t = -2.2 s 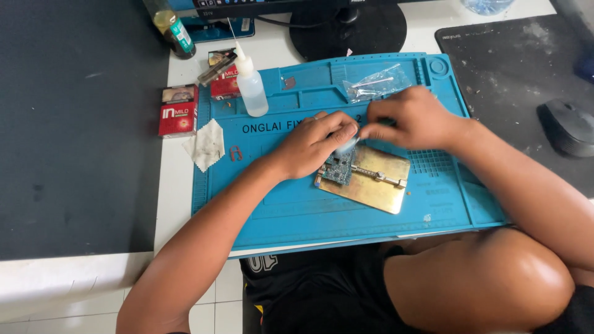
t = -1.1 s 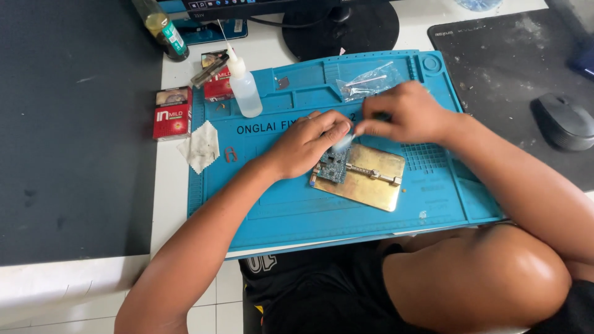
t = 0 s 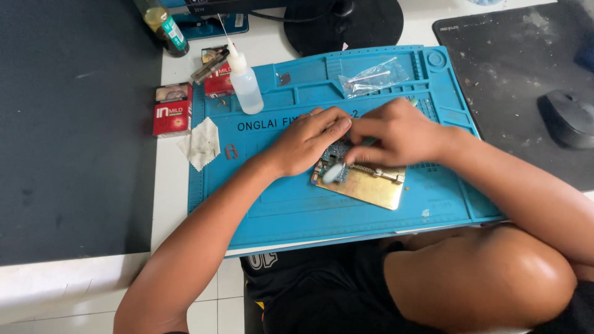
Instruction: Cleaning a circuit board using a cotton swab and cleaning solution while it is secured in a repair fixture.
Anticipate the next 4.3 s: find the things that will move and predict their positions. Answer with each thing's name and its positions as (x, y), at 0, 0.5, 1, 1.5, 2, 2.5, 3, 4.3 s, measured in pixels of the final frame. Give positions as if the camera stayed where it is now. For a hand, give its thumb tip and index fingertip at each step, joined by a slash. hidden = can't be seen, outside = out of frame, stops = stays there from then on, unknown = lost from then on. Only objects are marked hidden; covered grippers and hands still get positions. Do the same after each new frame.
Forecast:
small white-headed cleaning brush: (335, 171) (337, 164) (339, 161) (338, 170) (341, 156) (340, 154) (339, 154) (338, 160)
right hand: (346, 158)/(361, 142) (347, 153)/(361, 140) (349, 148)/(363, 137) (348, 155)/(365, 144) (351, 144)/(366, 133) (352, 143)/(364, 133) (353, 142)/(362, 134) (350, 147)/(362, 138)

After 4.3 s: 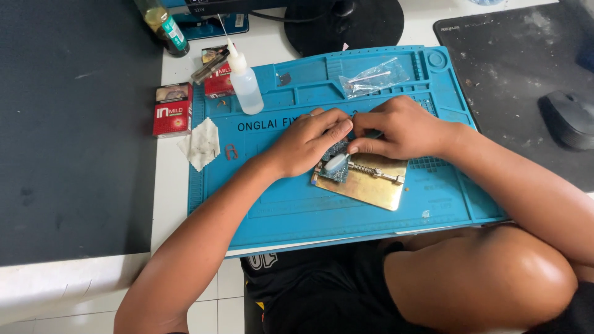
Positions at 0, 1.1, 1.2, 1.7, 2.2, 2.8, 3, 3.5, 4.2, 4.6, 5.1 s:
small white-headed cleaning brush: (338, 161) (343, 155) (348, 144) (338, 166) (342, 148) stops
right hand: (350, 147)/(362, 138) (353, 145)/(369, 135) (357, 137)/(373, 126) (350, 152)/(365, 141) (355, 136)/(369, 129) (354, 134)/(370, 127) (353, 134)/(369, 126) stops

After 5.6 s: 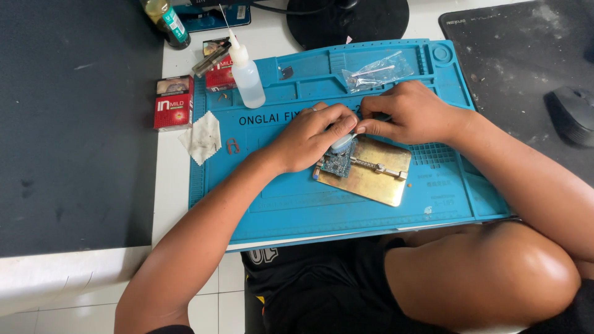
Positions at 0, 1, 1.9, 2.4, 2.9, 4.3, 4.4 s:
small white-headed cleaning brush: (344, 140) (344, 139) (344, 140) (339, 161) (351, 139) (349, 134) (349, 134)
left hand: (352, 117)/(355, 130) (352, 119)/(356, 131) (352, 119)/(357, 129) (344, 110)/(354, 129) (342, 107)/(355, 112) (345, 112)/(354, 117) (344, 111)/(354, 116)
right hand: (357, 128)/(368, 121) (358, 126)/(366, 122) (359, 126)/(362, 118) (353, 145)/(363, 131) (361, 131)/(376, 111) stops

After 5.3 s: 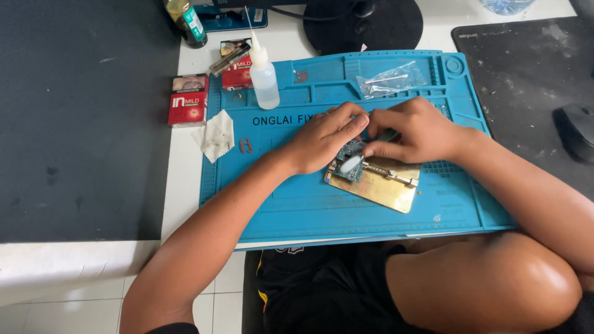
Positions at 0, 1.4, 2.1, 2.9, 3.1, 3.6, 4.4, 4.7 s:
small white-headed cleaning brush: (353, 162) (373, 134) (373, 136) (371, 135) (357, 170) (370, 142) (373, 135) (370, 145)
right hand: (367, 150)/(374, 133) (382, 129)/(390, 112) (382, 131)/(388, 107) (379, 131)/(387, 110) (368, 155)/(374, 132) (379, 138)/(383, 114) (380, 131)/(387, 107) (377, 137)/(383, 114)

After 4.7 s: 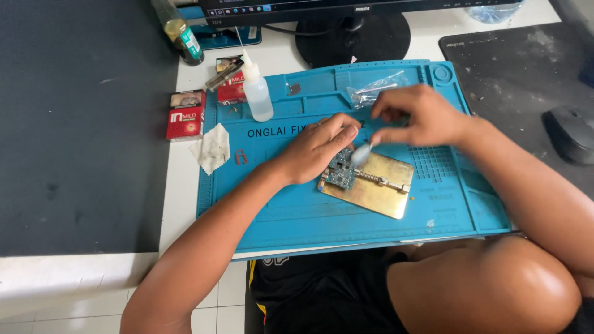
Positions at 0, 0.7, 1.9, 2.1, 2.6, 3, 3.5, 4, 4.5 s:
small white-headed cleaning brush: (362, 153) (351, 181) (351, 171) (359, 152) (359, 147) (354, 152) (347, 174) (347, 175) (354, 163)
right hand: (369, 146)/(373, 123) (357, 167)/(363, 143) (358, 160)/(364, 139) (366, 145)/(373, 125) (368, 138)/(377, 118) (364, 145)/(372, 126) (355, 162)/(364, 142) (357, 161)/(365, 141) (361, 153)/(368, 134)

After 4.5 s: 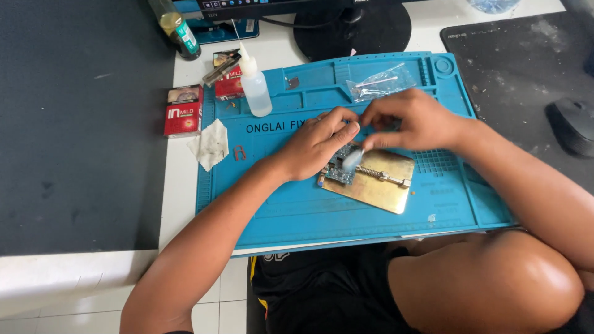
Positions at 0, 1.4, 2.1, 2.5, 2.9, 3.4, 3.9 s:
small white-headed cleaning brush: (355, 157) (359, 146) (357, 158) (350, 169) (353, 163) (349, 169) (355, 152)
right hand: (362, 146)/(369, 127) (367, 135)/(372, 121) (363, 147)/(370, 130) (357, 157)/(364, 142) (358, 151)/(366, 136) (358, 155)/(365, 138) (362, 143)/(368, 129)

